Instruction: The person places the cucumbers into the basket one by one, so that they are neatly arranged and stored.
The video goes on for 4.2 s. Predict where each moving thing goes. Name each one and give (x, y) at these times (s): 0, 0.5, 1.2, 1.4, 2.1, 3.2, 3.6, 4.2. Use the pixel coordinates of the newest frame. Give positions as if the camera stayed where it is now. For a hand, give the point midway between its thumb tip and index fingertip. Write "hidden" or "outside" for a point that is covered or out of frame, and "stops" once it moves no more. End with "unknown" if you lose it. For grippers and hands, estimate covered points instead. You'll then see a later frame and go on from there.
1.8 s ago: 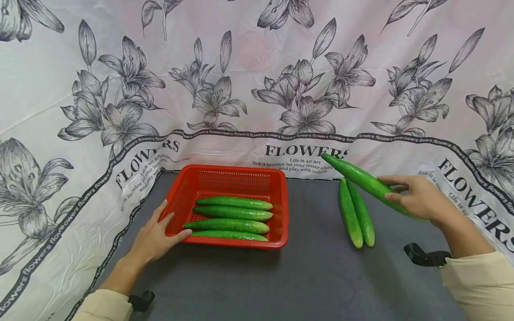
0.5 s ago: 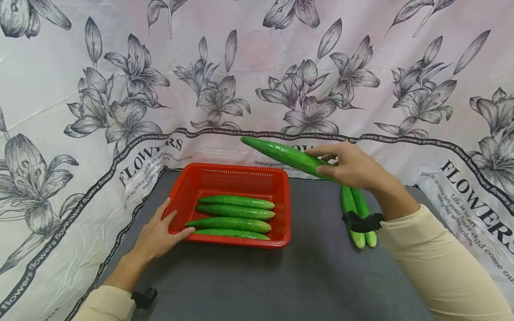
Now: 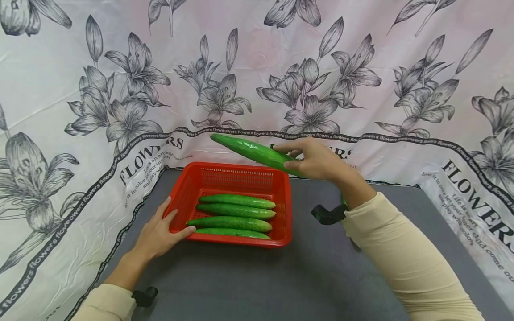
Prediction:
green cucumber: (259, 153) (238, 159) (233, 171) (232, 175) (233, 187) (236, 190) (240, 191) (240, 191)
right hand: (283, 157) (260, 162) (249, 173) (249, 177) (249, 186) (246, 183) (248, 180) (267, 177)

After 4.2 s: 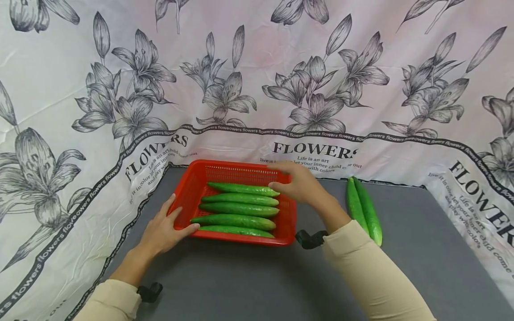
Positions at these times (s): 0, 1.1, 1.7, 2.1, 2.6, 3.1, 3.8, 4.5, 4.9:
green cucumber: (369, 210) (369, 210) (369, 210) (369, 210) (369, 210) (369, 210) (373, 212) (375, 213) (386, 212)
right hand: (272, 176) (328, 189) (360, 191) (380, 193) (382, 197) (379, 202) (373, 206) (377, 209) (387, 209)

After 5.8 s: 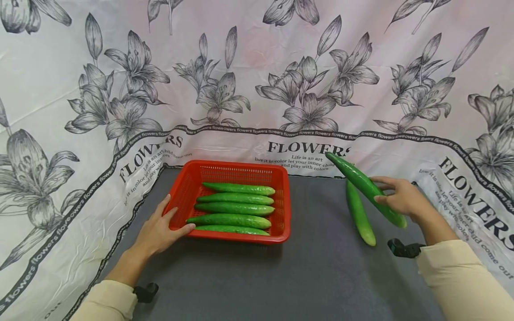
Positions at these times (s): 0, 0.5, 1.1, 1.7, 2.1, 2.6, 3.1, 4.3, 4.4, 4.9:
green cucumber: (366, 187) (350, 180) (314, 176) (268, 177) (246, 181) (232, 191) (229, 203) (234, 208) stops
right hand: (373, 187) (359, 181) (326, 176) (281, 177) (262, 182) (245, 191) (240, 200) (242, 196) (242, 193) (254, 182)

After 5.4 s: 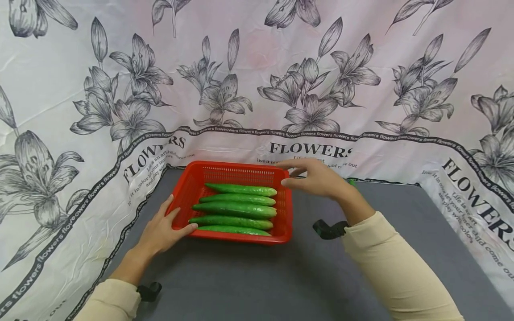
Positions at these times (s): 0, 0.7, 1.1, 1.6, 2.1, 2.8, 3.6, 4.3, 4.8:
green cucumber: (360, 212) (360, 212) (360, 212) (360, 212) (360, 212) (360, 212) (360, 214) (366, 194) (360, 182)
right hand: (282, 175) (326, 175) (349, 177) (368, 184) (369, 190) (366, 204) (365, 210) (372, 193) (370, 181)

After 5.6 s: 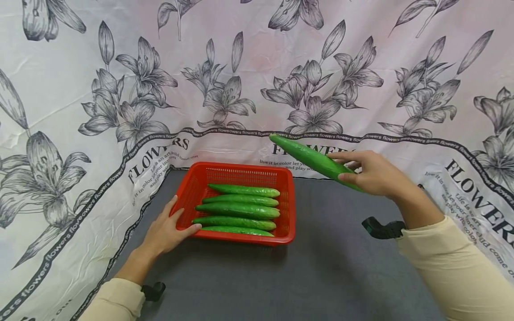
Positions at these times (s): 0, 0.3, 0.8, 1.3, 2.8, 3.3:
green cucumber: (319, 162) (296, 158) (253, 161) (239, 168) (240, 196) (241, 197)
right hand: (336, 167) (315, 164) (275, 165) (257, 171) (252, 194) (252, 186)

